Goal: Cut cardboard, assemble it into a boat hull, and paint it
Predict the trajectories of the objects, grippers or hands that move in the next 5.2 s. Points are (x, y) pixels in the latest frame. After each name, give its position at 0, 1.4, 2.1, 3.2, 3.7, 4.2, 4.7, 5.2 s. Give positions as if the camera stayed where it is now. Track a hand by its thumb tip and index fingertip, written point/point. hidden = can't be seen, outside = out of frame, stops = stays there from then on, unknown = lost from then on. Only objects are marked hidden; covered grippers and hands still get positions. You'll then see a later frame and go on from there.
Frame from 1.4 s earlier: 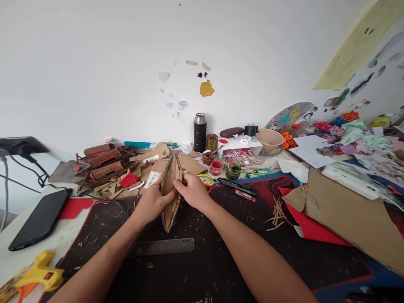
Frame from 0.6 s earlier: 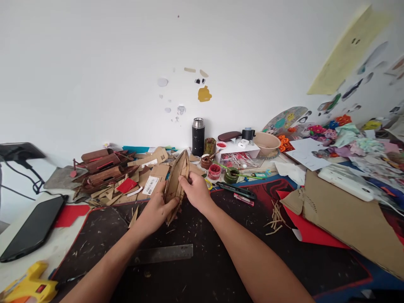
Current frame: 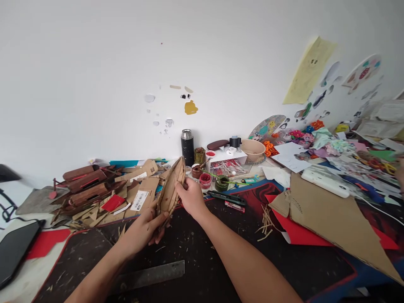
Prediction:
cardboard boat hull: (170, 192) (160, 200) (160, 201) (172, 221) (180, 206) (183, 206) (171, 225) (162, 211)
left hand: (174, 209)/(167, 222) (160, 198)/(156, 198) (161, 202)/(160, 197) (182, 218)/(176, 220) (173, 230)/(180, 230) (176, 236)/(187, 221) (170, 207)/(186, 222) (158, 195)/(171, 203)
right hand: (176, 182)/(175, 187) (163, 196)/(165, 197) (163, 199)/(166, 200) unknown

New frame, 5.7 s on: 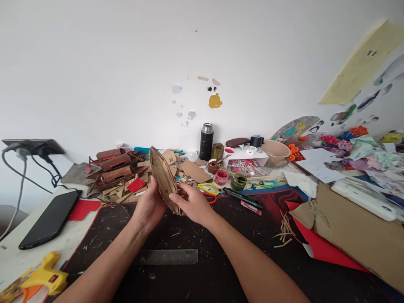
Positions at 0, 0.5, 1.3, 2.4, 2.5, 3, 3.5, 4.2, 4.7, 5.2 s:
cardboard boat hull: (164, 180) (162, 186) (160, 191) (160, 192) (160, 193) (158, 196) stops
left hand: (159, 172)/(171, 173) (172, 179)/(165, 173) (167, 184)/(166, 178) (170, 184)/(166, 181) (169, 183)/(164, 179) (163, 182)/(161, 181) (163, 181)/(161, 179) stops
right hand: (169, 194)/(169, 189) (175, 193)/(175, 193) (170, 200)/(171, 197) (167, 204)/(170, 209) (167, 204)/(170, 208) (164, 207)/(169, 210) (165, 207)/(170, 210) (165, 207)/(166, 212) stops

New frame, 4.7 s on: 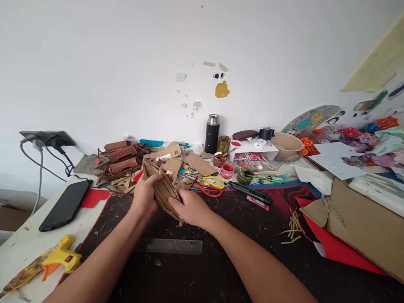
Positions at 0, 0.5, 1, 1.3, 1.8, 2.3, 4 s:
cardboard boat hull: (163, 189) (162, 188) (162, 190) (157, 185) (169, 183) (173, 184) (176, 183)
right hand: (169, 199)/(172, 205) (168, 199)/(171, 204) (166, 200)/(168, 203) (168, 199)/(168, 202) (172, 190)/(174, 193) (177, 185)/(177, 192) (179, 178)/(181, 184)

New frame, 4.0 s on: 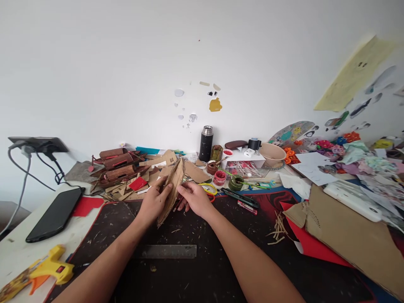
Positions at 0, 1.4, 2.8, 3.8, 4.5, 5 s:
cardboard boat hull: (172, 189) (183, 193) (192, 192) (184, 184) (185, 184) (177, 179)
right hand: (175, 185)/(176, 190) (183, 179)/(187, 187) (214, 164)/(207, 172) (206, 169)/(202, 177) (207, 167)/(202, 175) (197, 168)/(195, 171)

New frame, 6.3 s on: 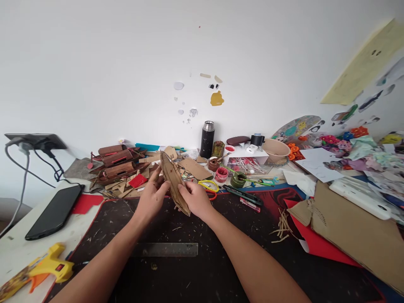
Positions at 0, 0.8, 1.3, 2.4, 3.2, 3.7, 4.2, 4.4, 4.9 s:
cardboard boat hull: (174, 182) (172, 184) (171, 185) (176, 186) (174, 188) (174, 190) stops
left hand: (173, 178)/(172, 165) (174, 189)/(173, 169) (172, 190)/(171, 173) (173, 190)/(169, 171) (168, 186)/(168, 176) (169, 187)/(169, 177) (169, 187)/(170, 188) (170, 187)/(170, 189) (170, 187)/(173, 179)
right hand: (177, 184)/(174, 190) (178, 188)/(177, 193) (177, 190)/(177, 195) (178, 188)/(175, 192) (178, 190)/(177, 194) (176, 192)/(176, 197) (175, 194)/(173, 200) (175, 194)/(174, 199) (174, 194)/(173, 197)

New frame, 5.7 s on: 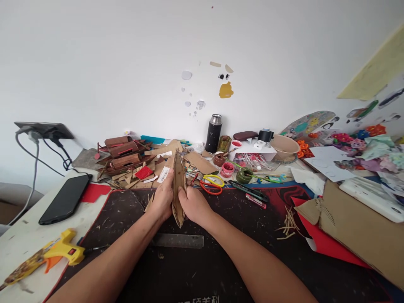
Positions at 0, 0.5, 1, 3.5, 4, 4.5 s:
cardboard boat hull: (179, 187) (164, 178) (161, 176) (172, 182) (172, 182) (174, 184)
left hand: (172, 169)/(182, 171) (152, 162)/(166, 167) (146, 161)/(164, 165) (162, 167)/(172, 171) unknown
right hand: (179, 188)/(176, 195) (173, 194)/(176, 202) (169, 198)/(171, 200) (170, 203)/(175, 205) (168, 202)/(173, 207) (174, 187)/(178, 181)

